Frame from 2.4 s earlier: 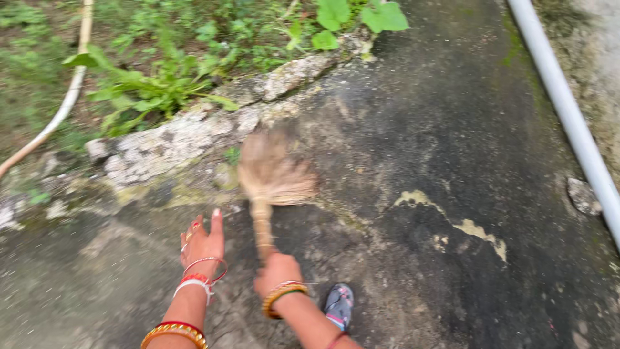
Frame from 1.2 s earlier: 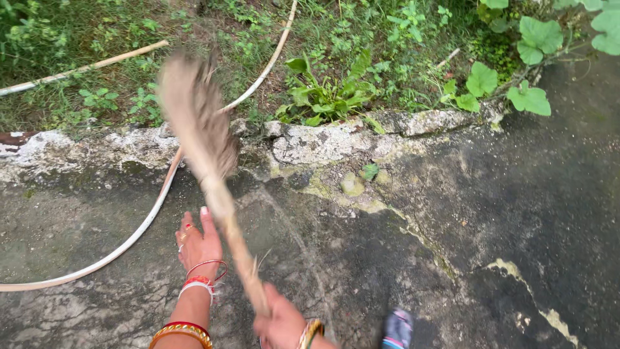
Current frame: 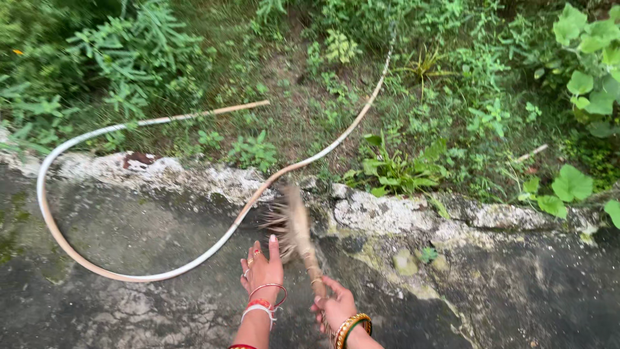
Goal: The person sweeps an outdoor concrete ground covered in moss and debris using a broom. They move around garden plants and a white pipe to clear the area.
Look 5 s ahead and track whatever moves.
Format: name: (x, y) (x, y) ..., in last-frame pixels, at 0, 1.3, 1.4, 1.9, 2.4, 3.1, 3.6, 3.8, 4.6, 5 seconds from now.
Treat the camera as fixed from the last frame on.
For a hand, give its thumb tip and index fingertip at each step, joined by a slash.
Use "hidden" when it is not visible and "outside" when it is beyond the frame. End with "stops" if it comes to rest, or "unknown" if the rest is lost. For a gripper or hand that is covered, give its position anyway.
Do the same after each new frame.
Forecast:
straw hand broom: (305, 247) (367, 107) (368, 101) (378, 66) (396, 1) outside (178, 58) (181, 69) outside (160, 51)
left hand: (274, 239)/(254, 242) (359, 197)/(297, 171) (359, 191)/(295, 165) (359, 170)/(295, 148) (349, 142)/(278, 127) (261, 168)/(190, 153) (147, 240)/(94, 201) (131, 253)/(81, 208) (72, 96)/(20, 78) (116, 156)/(99, 153)
right hand: (317, 298)/(322, 276) (387, 248)/(384, 211) (391, 245)/(386, 209) (399, 222)/(392, 187) (429, 177)/(416, 135) (356, 191)/(346, 134) (247, 280)/(259, 204) (238, 296)/(252, 221) (164, 113)/(196, 69) (198, 195)/(205, 148)

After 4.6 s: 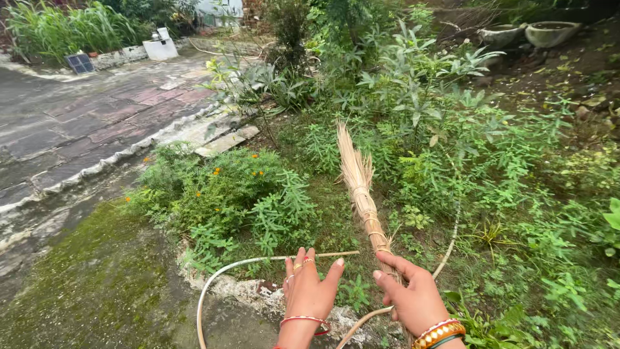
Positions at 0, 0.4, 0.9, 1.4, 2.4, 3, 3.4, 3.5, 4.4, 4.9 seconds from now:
straw hand broom: (366, 208) (349, 241) (317, 303) outside outside outside outside outside outside outside
left hand: (339, 264)/(307, 252) (319, 285)/(300, 282) (306, 323)/(293, 328) outside outside outside outside outside outside outside
right hand: (374, 275)/(377, 257) (361, 311)/(362, 287) outside/(331, 338) outside outside outside outside outside outside outside

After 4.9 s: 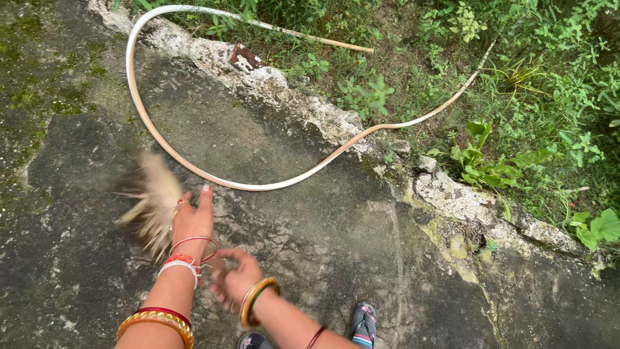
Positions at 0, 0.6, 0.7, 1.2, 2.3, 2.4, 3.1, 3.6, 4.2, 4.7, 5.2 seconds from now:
straw hand broom: (170, 218) (340, 140) (320, 127) (482, 4) hidden hidden hidden hidden hidden hidden hidden
left hand: (208, 188)/(187, 194) (231, 179)/(214, 185) (240, 168)/(221, 173) (385, 41)/(347, 48) unknown
right hand: (220, 271)/(223, 251) (314, 206)/(336, 192) (306, 201)/(326, 183) (429, 95)/(439, 75) unknown

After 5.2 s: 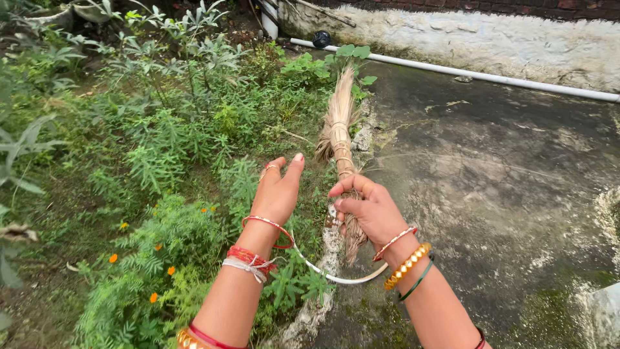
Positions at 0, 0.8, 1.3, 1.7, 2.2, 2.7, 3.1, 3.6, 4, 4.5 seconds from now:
straw hand broom: (342, 153) (257, 274) outside outside outside hidden hidden hidden hidden hidden
left hand: (298, 157)/(280, 159) (176, 316)/(166, 286) outside outside outside unknown
right hand: (336, 204)/(335, 195) outside/(248, 337) outside outside outside unknown

